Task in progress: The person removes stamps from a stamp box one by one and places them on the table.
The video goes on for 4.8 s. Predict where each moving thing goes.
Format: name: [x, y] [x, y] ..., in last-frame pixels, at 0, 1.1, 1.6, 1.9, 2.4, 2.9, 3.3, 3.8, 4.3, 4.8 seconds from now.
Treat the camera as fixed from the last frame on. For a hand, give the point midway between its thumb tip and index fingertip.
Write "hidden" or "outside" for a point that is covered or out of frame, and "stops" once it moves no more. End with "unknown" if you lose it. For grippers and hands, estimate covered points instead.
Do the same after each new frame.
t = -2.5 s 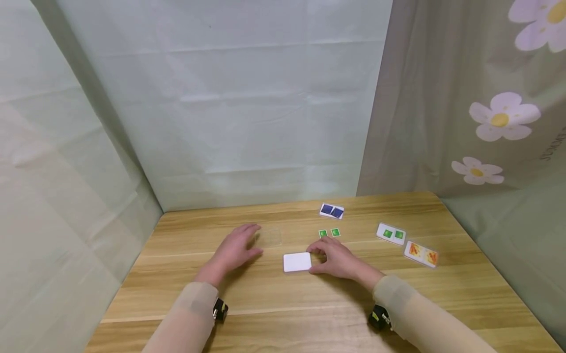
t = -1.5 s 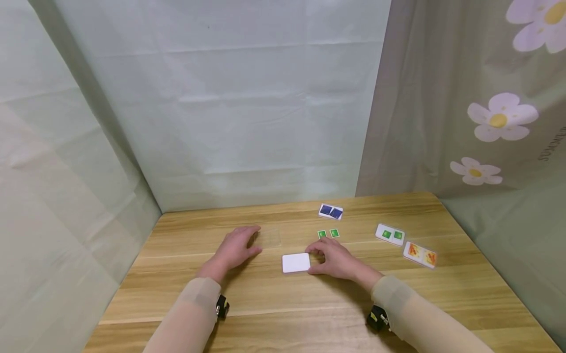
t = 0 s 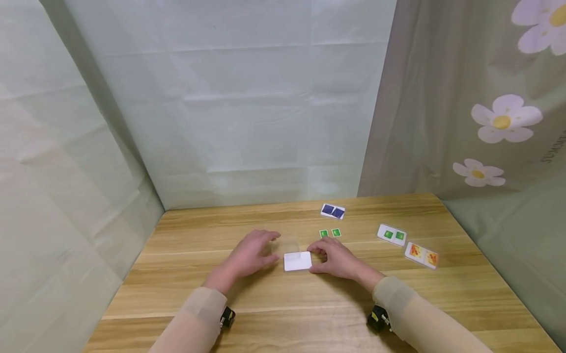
clear plastic lid: [287, 248] [297, 258] stops
left hand: [270, 247] [282, 258] [282, 261] stops

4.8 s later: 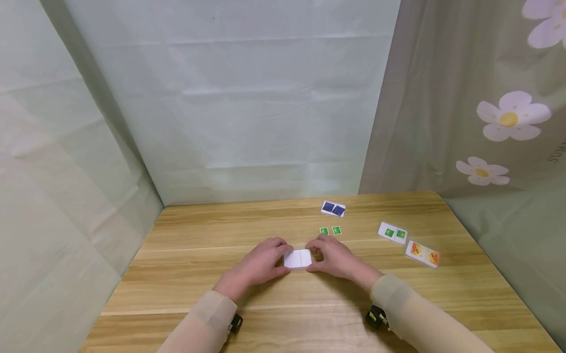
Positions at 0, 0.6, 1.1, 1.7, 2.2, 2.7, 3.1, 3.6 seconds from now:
white stamp box base: [297, 259] [298, 259] [298, 259] [296, 256] [290, 245] [283, 233] [280, 225] [277, 219]
clear plastic lid: [297, 258] [298, 258] [298, 258] [296, 255] [290, 244] [283, 232] [280, 224] [277, 218]
left hand: [282, 261] [278, 273] [281, 286] [281, 283] [276, 270] [271, 255] [267, 245] [265, 237]
right hand: [297, 261] [300, 271] [299, 281] [297, 279] [289, 266] [282, 252] [277, 243] [274, 235]

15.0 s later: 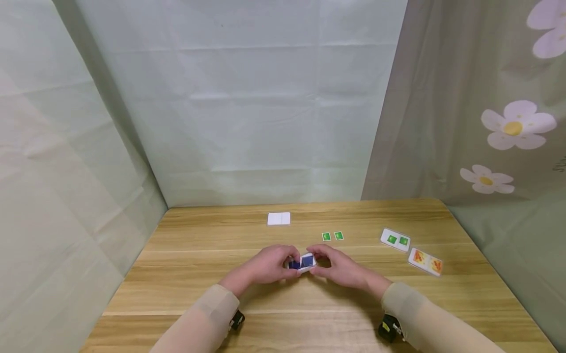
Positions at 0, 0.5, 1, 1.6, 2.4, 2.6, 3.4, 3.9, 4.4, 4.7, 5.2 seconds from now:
clear plastic lid: [302, 261] [302, 260] [301, 260] [281, 252] [278, 244] stops
left hand: [289, 270] [289, 271] [288, 271] [269, 254] [265, 248] [266, 248] [280, 256] [285, 272] stops
right hand: [299, 260] [299, 261] [302, 261] [302, 271] stops

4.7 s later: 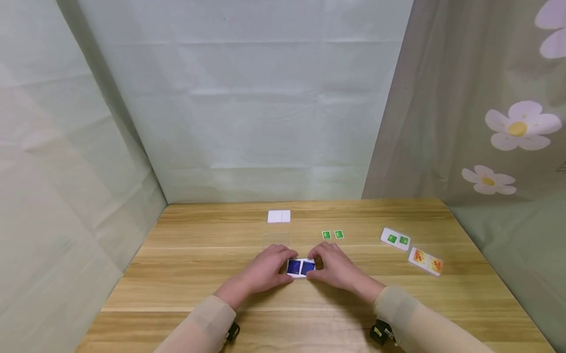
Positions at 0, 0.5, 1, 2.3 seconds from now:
dark blue stamp: [308, 268] [310, 266] [312, 264] [316, 240]
right hand: [299, 269] [300, 269] [304, 267] [310, 239]

